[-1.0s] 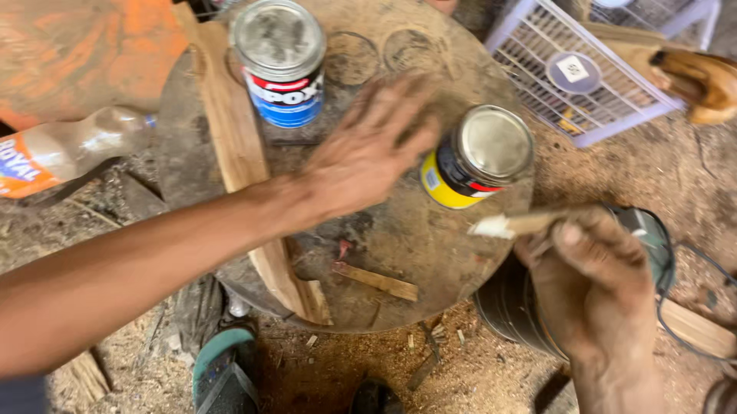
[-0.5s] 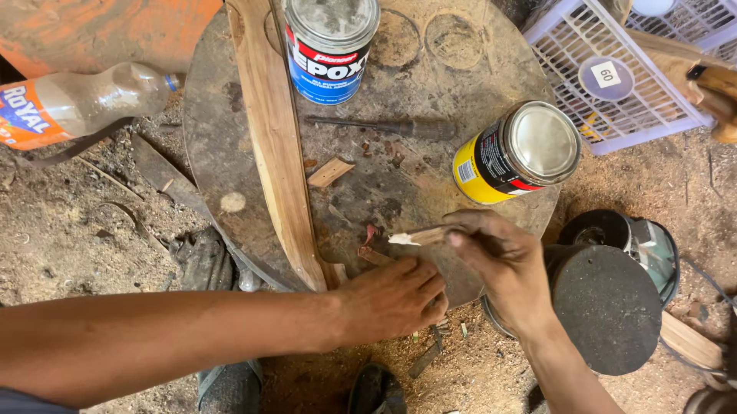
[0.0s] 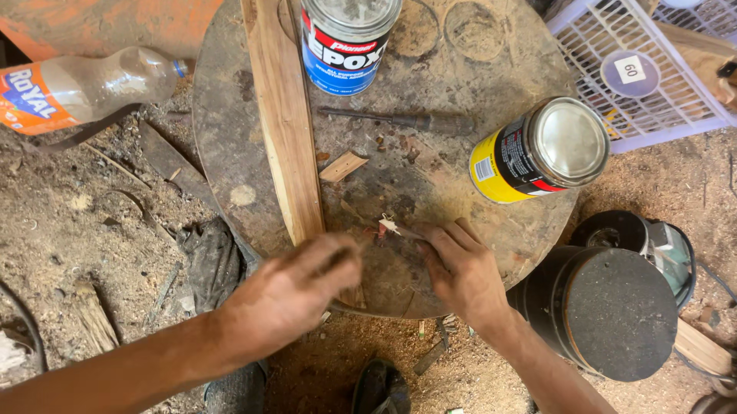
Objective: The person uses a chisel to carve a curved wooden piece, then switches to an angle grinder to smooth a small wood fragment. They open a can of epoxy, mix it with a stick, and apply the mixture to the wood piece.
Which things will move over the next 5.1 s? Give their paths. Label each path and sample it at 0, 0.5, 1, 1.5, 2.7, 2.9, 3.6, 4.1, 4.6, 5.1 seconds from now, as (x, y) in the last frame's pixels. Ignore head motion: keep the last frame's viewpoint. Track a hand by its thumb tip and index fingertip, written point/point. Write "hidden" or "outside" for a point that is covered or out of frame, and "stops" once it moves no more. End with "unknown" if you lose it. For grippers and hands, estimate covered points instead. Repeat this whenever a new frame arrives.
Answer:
flat wooden stick with red-smeared tip: (355, 244) (349, 242) (363, 242) (354, 240) (362, 240) (362, 245) (344, 231) (351, 231) (341, 228) (353, 236)
dark mixing stick with white-smeared tip: (410, 233) (392, 237) (396, 238) (405, 240) (399, 243) (410, 234) (415, 221) (398, 224) (403, 241) (389, 228)
left hand: (329, 266)/(352, 268) (322, 267)/(337, 252) (328, 263)/(354, 257) (316, 250)/(340, 242) (332, 265)/(352, 258) (334, 276)/(351, 264) (303, 268)/(325, 259) (342, 252)/(337, 227) (330, 266)/(331, 257) (308, 252)/(330, 245)
right hand: (423, 250)/(418, 233) (408, 255)/(405, 253) (406, 261)/(402, 259) (412, 250)/(408, 250) (407, 258)/(404, 250) (420, 249)/(411, 244) (420, 238)/(409, 231) (409, 236)/(391, 232) (418, 246)/(401, 232) (411, 239)/(394, 231)

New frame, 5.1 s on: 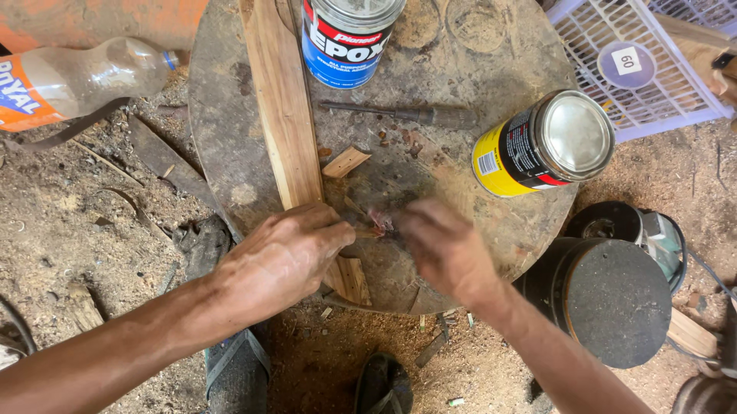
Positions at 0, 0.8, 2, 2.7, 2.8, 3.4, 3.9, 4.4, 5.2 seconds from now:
flat wooden stick with red-smeared tip: (362, 233) (365, 239) (359, 244) (343, 225) (352, 225) (368, 246) (364, 246) (374, 241) (367, 239)
dark mixing stick with white-smeared tip: (394, 223) (394, 237) (405, 237) (423, 213) (423, 195) (404, 232) (400, 253) (403, 239) (412, 244)
left hand: (313, 249)/(334, 241) (361, 258)/(348, 257) (328, 286)/(341, 281) (306, 260)/(334, 244) (310, 256)/(338, 242) (324, 278)/(350, 269) (332, 259)/(345, 263) (351, 267)/(366, 252) (338, 261)/(357, 249)
right hand: (416, 234)/(399, 226) (407, 243)/(397, 237) (416, 242)/(405, 237) (426, 221)/(415, 222) (432, 208)/(427, 205) (406, 240)/(402, 233) (409, 264)/(406, 266) (404, 244)/(398, 243) (427, 266)/(421, 258)

